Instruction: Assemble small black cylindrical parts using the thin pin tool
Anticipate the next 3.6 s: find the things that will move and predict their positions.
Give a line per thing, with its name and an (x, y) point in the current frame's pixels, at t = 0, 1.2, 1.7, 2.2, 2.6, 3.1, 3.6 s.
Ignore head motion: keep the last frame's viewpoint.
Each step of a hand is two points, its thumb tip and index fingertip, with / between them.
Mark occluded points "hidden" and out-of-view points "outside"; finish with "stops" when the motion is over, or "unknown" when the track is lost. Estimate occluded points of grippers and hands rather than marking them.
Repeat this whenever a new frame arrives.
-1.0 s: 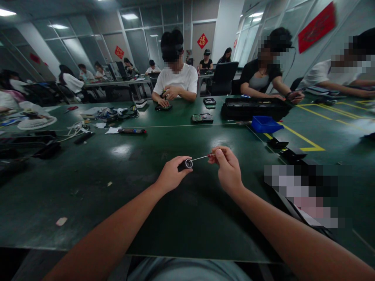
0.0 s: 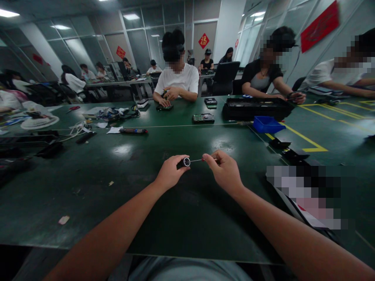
black cylindrical part with silver rim: (184, 163) (184, 163) (184, 163) (184, 163) (184, 163) (192, 165) hidden
thin pin tool with red handle: (202, 160) (202, 161) (202, 162) (203, 157) (207, 157) (208, 152) (209, 152)
left hand: (188, 167)/(189, 156) (188, 167)/(190, 157) (188, 167)/(189, 157) (188, 166)/(191, 155) (188, 167)/(191, 156) (199, 171)/(197, 163) (209, 180)/(209, 176)
right hand: (204, 155)/(209, 164) (206, 158)/(200, 157) (206, 157)/(201, 157) (214, 149)/(209, 152) (219, 146)/(215, 151) stops

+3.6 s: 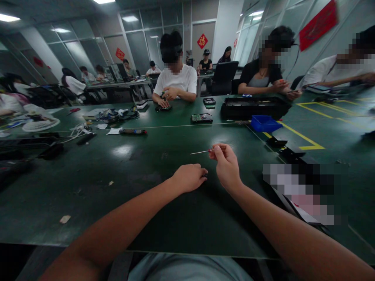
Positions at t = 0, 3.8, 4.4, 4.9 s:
black cylindrical part with silver rim: hidden (34, 180) (41, 176) (38, 178)
left hand: (207, 179)/(207, 175) (33, 178)/(36, 167) (38, 177)/(42, 164) (34, 177)/(36, 167)
right hand: (215, 146)/(213, 148) (209, 148)/(207, 153) stops

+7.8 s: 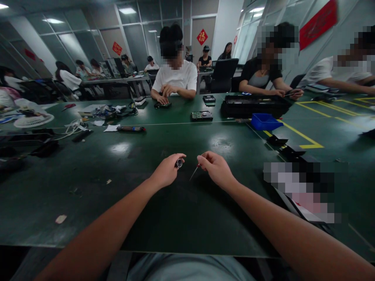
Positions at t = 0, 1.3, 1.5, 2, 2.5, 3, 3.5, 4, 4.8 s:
thin pin tool with red handle: (196, 169) (197, 158) (195, 158) (197, 161) (197, 159) (202, 158) (201, 156) (199, 159) (197, 160)
right hand: (198, 156)/(200, 162) (201, 152)/(208, 167) (200, 154)/(203, 163) (202, 155)/(196, 159) (201, 156)/(200, 154) (212, 145)/(209, 151) (207, 149)/(205, 152) (203, 150)/(208, 164) (202, 152)/(199, 159)

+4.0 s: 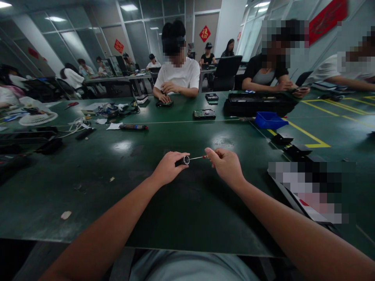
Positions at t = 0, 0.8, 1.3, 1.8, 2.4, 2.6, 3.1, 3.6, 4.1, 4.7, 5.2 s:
right hand: (206, 149)/(211, 163) (205, 151)/(201, 158) (207, 152)/(202, 152) (213, 143)/(211, 152) (209, 147)/(207, 151) (208, 148)/(206, 151) (208, 148)/(207, 152) (205, 149)/(211, 164) (202, 157)/(202, 156) (205, 154)/(200, 157) (212, 145)/(208, 151)

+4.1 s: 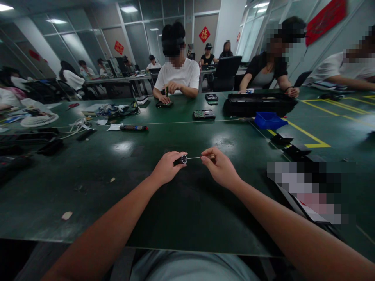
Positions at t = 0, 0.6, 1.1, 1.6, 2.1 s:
thin pin tool with red handle: (199, 158) (200, 160) (203, 156) (205, 155) (206, 150)
left hand: (185, 164)/(188, 154) (185, 166)/(189, 156) (187, 166)/(192, 155) (186, 165)/(189, 155) (193, 167)/(191, 161)
right hand: (202, 157)/(202, 156) (204, 155)/(200, 158) (212, 145)/(208, 151) (214, 145)/(211, 149) (214, 146)/(211, 146)

